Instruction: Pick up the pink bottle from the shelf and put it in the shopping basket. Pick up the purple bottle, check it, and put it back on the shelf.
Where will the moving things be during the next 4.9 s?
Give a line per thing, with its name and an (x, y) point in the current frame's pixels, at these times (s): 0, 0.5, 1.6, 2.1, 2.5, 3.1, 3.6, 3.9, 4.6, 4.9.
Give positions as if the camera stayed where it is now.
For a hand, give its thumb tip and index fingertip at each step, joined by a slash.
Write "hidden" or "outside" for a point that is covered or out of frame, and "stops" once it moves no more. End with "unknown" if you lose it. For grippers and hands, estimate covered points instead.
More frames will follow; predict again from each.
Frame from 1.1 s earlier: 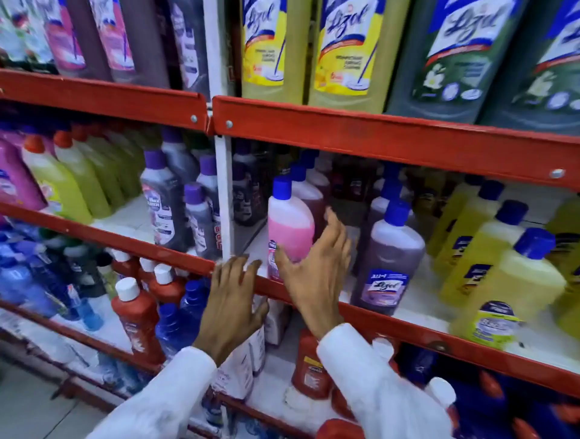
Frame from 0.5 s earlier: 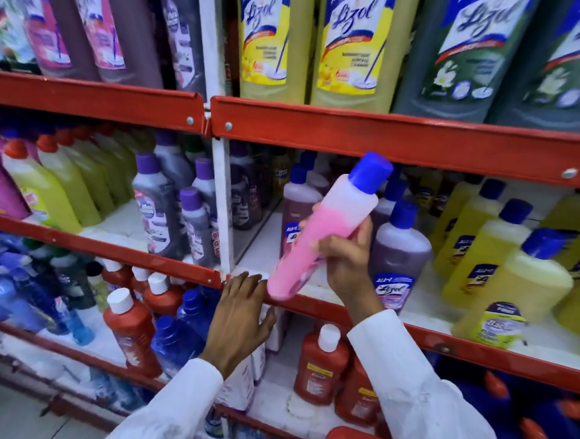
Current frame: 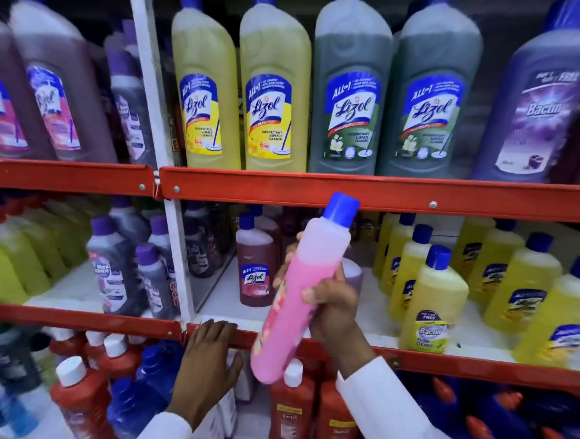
pink cleaner bottle with blue cap: (302, 290) (342, 326) outside stops
purple Lizol bottle: (350, 276) (350, 276) (350, 276) (350, 276) (340, 290) (384, 301) (383, 278) (346, 285) (333, 288) (329, 292)
left hand: (243, 359)/(238, 340) (257, 383)/(258, 335) outside (341, 423)/(338, 389) (297, 368)/(288, 335) (296, 365)/(293, 342) (295, 366)/(295, 339) (291, 366)/(297, 335) (297, 365)/(294, 332) (346, 368)/(341, 338)
right hand: (302, 297)/(283, 249) (316, 341)/(349, 290) outside (384, 405)/(380, 386) (308, 298)/(361, 279) (412, 309)/(361, 257) (352, 277)/(408, 253) (317, 283)/(370, 265) (306, 294)/(359, 269) (413, 319)/(456, 314)

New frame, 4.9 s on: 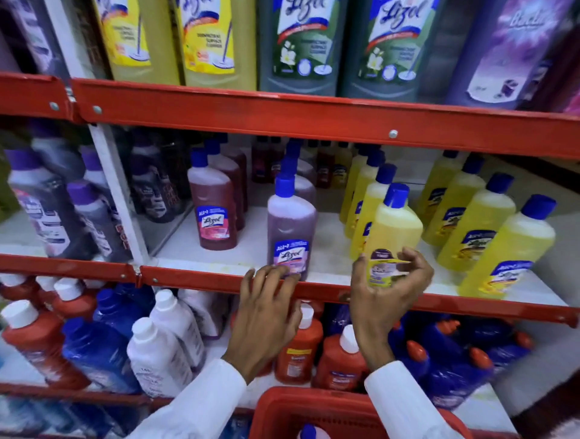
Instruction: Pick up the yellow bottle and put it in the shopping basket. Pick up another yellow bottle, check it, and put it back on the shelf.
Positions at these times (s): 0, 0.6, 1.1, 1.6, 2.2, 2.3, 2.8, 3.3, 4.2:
yellow Bactin bottle: (391, 238) (427, 236) (460, 237) (449, 299) outside outside outside outside hidden
yellow Lizol bottle: (510, 249) (510, 249) (510, 249) (510, 249) (510, 249) (510, 249) (510, 249) (510, 249) outside
left hand: (298, 304)/(295, 277) (341, 312)/(342, 284) (340, 311)/(347, 287) (404, 382)/(394, 317) outside outside outside/(369, 432) (436, 326)/(426, 286) (419, 324)/(419, 288)
right hand: (365, 257)/(407, 252) (407, 246)/(421, 209) (449, 249)/(442, 203) (426, 303)/(458, 271) outside/(390, 427) outside/(388, 433) outside/(399, 423) (485, 282)/(550, 266) outside

